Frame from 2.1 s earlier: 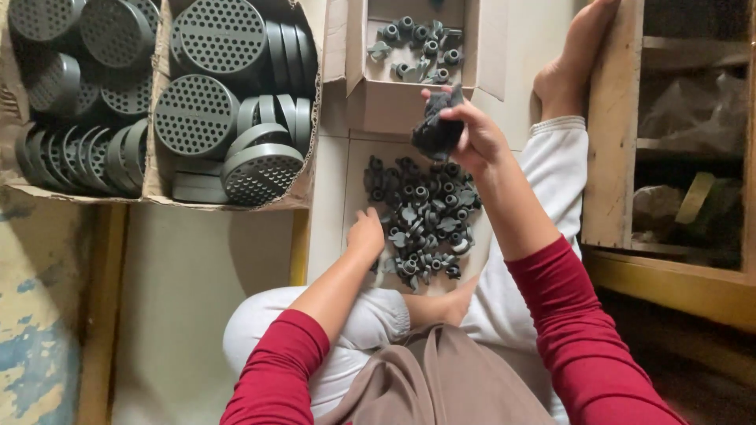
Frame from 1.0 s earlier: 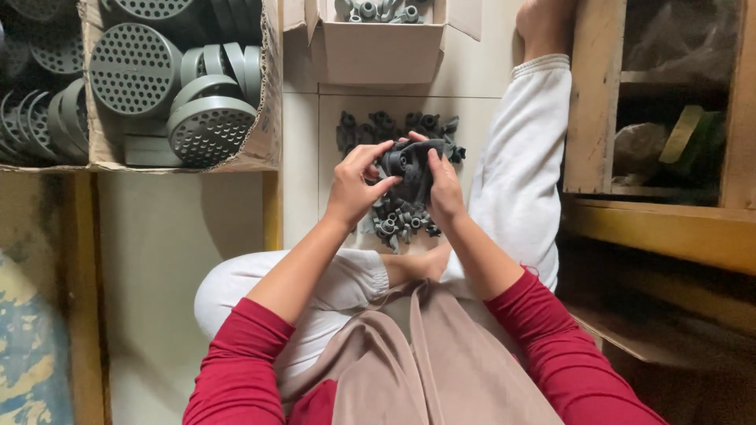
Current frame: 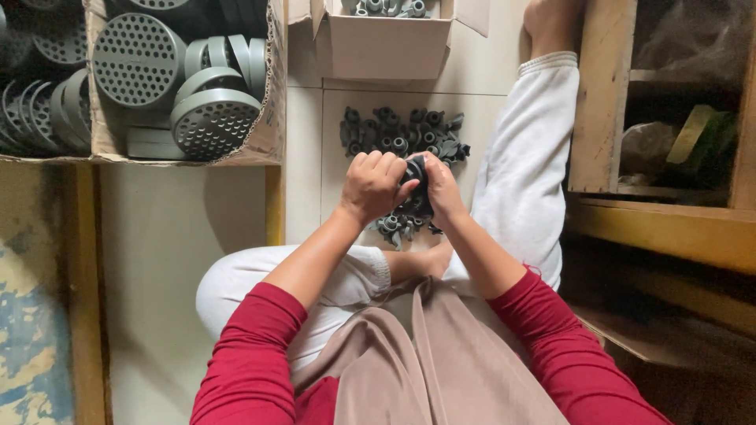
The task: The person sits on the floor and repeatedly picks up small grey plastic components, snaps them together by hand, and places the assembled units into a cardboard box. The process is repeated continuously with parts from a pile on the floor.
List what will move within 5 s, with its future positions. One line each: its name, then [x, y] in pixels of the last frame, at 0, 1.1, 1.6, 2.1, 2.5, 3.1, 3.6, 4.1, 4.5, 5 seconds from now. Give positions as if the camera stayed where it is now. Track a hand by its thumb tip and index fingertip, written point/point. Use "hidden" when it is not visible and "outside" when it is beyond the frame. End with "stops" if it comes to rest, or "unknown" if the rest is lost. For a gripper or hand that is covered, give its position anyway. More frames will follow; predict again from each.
dark grey cloth: [418, 189] [413, 175] [416, 167] [413, 170] [407, 201] [416, 171] [437, 163] [426, 162] [412, 167] [422, 165]
round dark grey plastic part: [408, 172] [379, 168] [392, 176] [390, 171] [379, 158] [401, 171] [393, 167] [394, 160] [399, 159] [403, 162]
left hand: [419, 185]/[396, 175] [375, 150]/[379, 177] [389, 161]/[391, 185] [385, 155]/[387, 180] [366, 143]/[378, 167] [402, 160]/[393, 170] [410, 175]/[402, 144] [395, 171]/[379, 155] [395, 166]/[403, 156] [390, 161]/[402, 151]
right hand: [423, 159]/[406, 162] [407, 176]/[401, 170] [401, 162]/[398, 152] [397, 157]/[395, 148] [393, 193]/[393, 188] [428, 153]/[411, 153] [461, 137]/[448, 141] [442, 141]/[426, 135] [415, 160]/[412, 140] [410, 157]/[420, 156]

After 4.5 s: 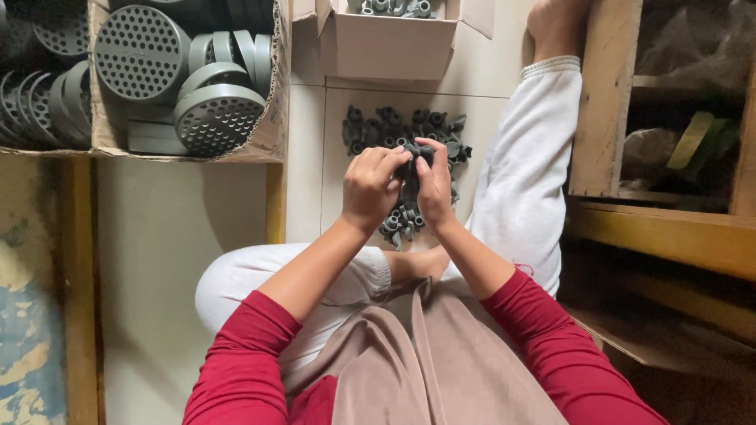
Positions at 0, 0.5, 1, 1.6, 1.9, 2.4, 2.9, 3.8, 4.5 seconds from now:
dark grey cloth: [416, 168] [427, 166] [450, 154] [439, 168] [440, 170] [435, 165] [445, 162] [451, 159] [434, 166]
round dark grey plastic part: [404, 159] [408, 163] [408, 166] [407, 179] [405, 152] [414, 161] [397, 147] [409, 157] [397, 153]
left hand: [400, 166]/[408, 157] [395, 162]/[407, 152] [403, 181]/[406, 144] [398, 187]/[409, 160] [399, 167]/[400, 136] [414, 171]/[411, 154] [400, 159]/[388, 139] [399, 159]/[407, 147] [385, 147]/[399, 140]
right hand: [420, 161]/[417, 141] [415, 158]/[424, 157] [433, 150]/[435, 140] [424, 169]/[419, 164] [427, 171]/[422, 167] [430, 154]/[427, 154] [428, 157]/[435, 150] [434, 152]/[437, 144] [422, 162]/[418, 156]

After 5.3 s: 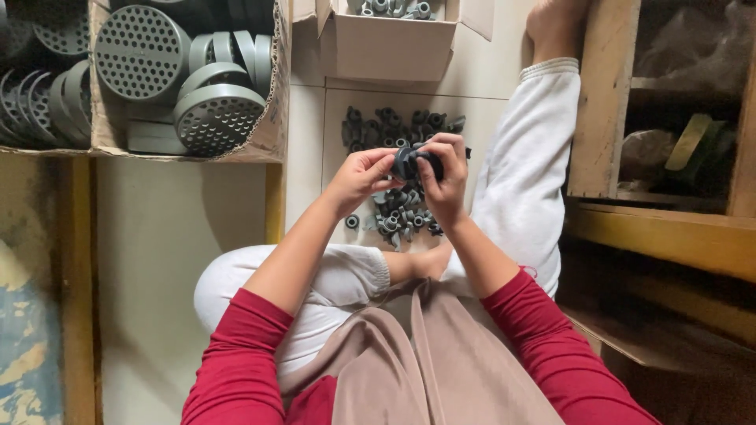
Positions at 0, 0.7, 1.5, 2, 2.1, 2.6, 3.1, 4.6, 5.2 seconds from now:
dark grey cloth: [430, 165] [432, 158] [431, 163] [433, 164] [440, 162] [419, 167] [424, 188] [427, 174] [416, 154]
round dark grey plastic part: [404, 164] [409, 170] [395, 149] [410, 166] [406, 161] [400, 168] [412, 158] hidden hidden
grey winged plastic part: hidden hidden hidden hidden hidden hidden hidden [371, 163] [398, 158]
left hand: [394, 157]/[406, 149] [399, 164]/[410, 153] [389, 145]/[393, 131] [422, 184]/[416, 147] [415, 180]/[404, 143] [416, 181]/[404, 156] [416, 172]/[409, 141] [380, 179]/[367, 150] [400, 175]/[400, 145]
right hand: [420, 157]/[420, 149] [424, 147]/[423, 141] [449, 140]/[439, 135] [452, 147]/[441, 148] [464, 139]/[452, 140] [411, 158]/[410, 151] [422, 152]/[413, 146] [431, 151]/[420, 143] [426, 144]/[414, 123]

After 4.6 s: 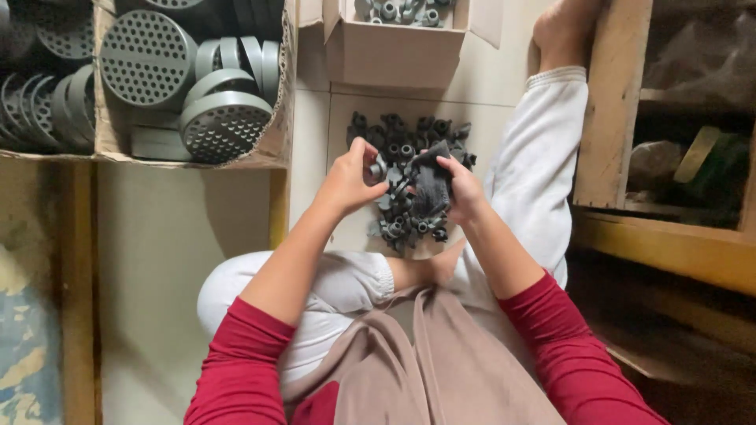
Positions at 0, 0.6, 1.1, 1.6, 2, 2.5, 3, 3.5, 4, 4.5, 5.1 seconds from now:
dark grey cloth: [431, 181] [421, 161] [417, 168] [418, 175] [416, 187] [416, 173] [419, 174] [429, 171] [437, 163] [439, 164] [431, 167]
grey winged plastic part: [376, 170] [402, 165] [405, 161] [411, 167] [410, 163] [406, 168] [399, 171] [413, 165] [411, 157] [414, 163] [395, 151]
left hand: [384, 186]/[372, 157] [404, 182]/[404, 152] [414, 181]/[407, 141] [424, 185]/[414, 150] [421, 171]/[404, 158] [403, 149]/[390, 177] [399, 149]/[400, 175] [405, 157]/[401, 173] [403, 157]/[406, 153] [409, 171]/[409, 163] [400, 158]/[385, 140]
right hand: [435, 158]/[424, 149] [431, 152]/[419, 130] [421, 157]/[421, 137] [423, 157]/[414, 167] [424, 155]/[414, 163] [407, 177]/[408, 175] [401, 185]/[411, 166] [415, 173]/[415, 164] [422, 160]/[419, 146] [420, 164]/[420, 154] [454, 156]/[436, 147]

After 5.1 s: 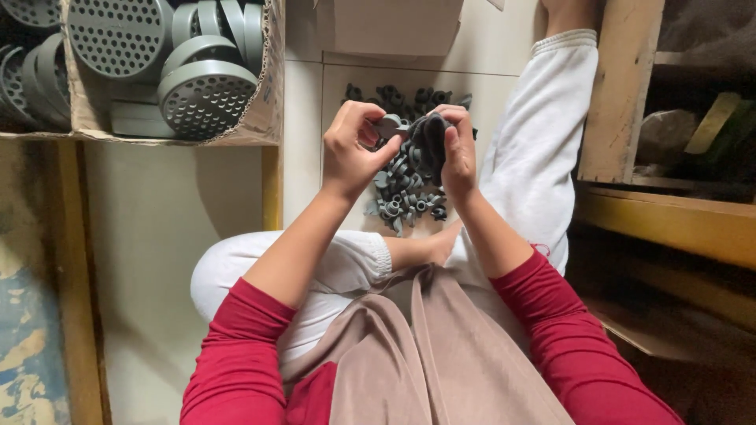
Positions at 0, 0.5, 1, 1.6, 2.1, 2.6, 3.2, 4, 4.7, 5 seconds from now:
grey winged plastic part: [391, 126] [410, 132] [406, 132] [412, 129] [405, 134] [410, 144] [407, 138] [392, 118] [393, 127] [403, 140]
left hand: [397, 134]/[381, 115] [413, 146]/[409, 114] [414, 145]/[407, 118] [408, 142]/[407, 117] [401, 144]/[401, 121] [407, 155]/[408, 134] [402, 144]/[407, 127] [385, 122]/[389, 117] [388, 129]/[386, 122] [395, 137]/[400, 132]
right hand: [454, 132]/[435, 122] [436, 135]/[428, 126] [430, 134]/[419, 134] [423, 136]/[418, 136] [449, 130]/[434, 120] [431, 130]/[416, 135] [422, 135]/[421, 121] [409, 147]/[409, 141] [401, 143]/[399, 136] [427, 129]/[430, 116]

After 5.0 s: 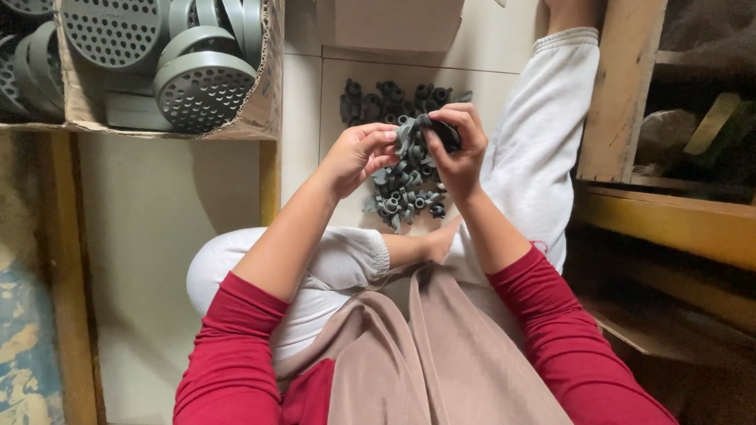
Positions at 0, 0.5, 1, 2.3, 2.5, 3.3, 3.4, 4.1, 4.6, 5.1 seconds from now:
dark grey cloth: [441, 133] [432, 144] [426, 147] [415, 177] [413, 176] [411, 10] [424, 39] [428, 142] [414, 160] [414, 165]
grey winged plastic part: [404, 137] [402, 134] [398, 129] [403, 142] [401, 134] outside hidden hidden hidden hidden
small grey plastic part: hidden hidden hidden hidden hidden hidden [388, 147] [393, 146] [405, 144] [409, 149]
left hand: [396, 134]/[401, 129] [392, 132]/[399, 126] [388, 129]/[396, 123] [405, 150]/[399, 139] [404, 139]/[394, 133] [383, 173]/[389, 168] [391, 159]/[390, 151] [398, 157]/[403, 136] [411, 149]/[410, 133] [424, 159]/[397, 147]
right hand: [429, 127]/[432, 114] [416, 134]/[418, 125] [414, 139]/[415, 131] [409, 140]/[396, 148] [404, 136]/[385, 146] outside outside [434, 128]/[431, 120] [420, 124]/[402, 121] [416, 136]/[405, 148]

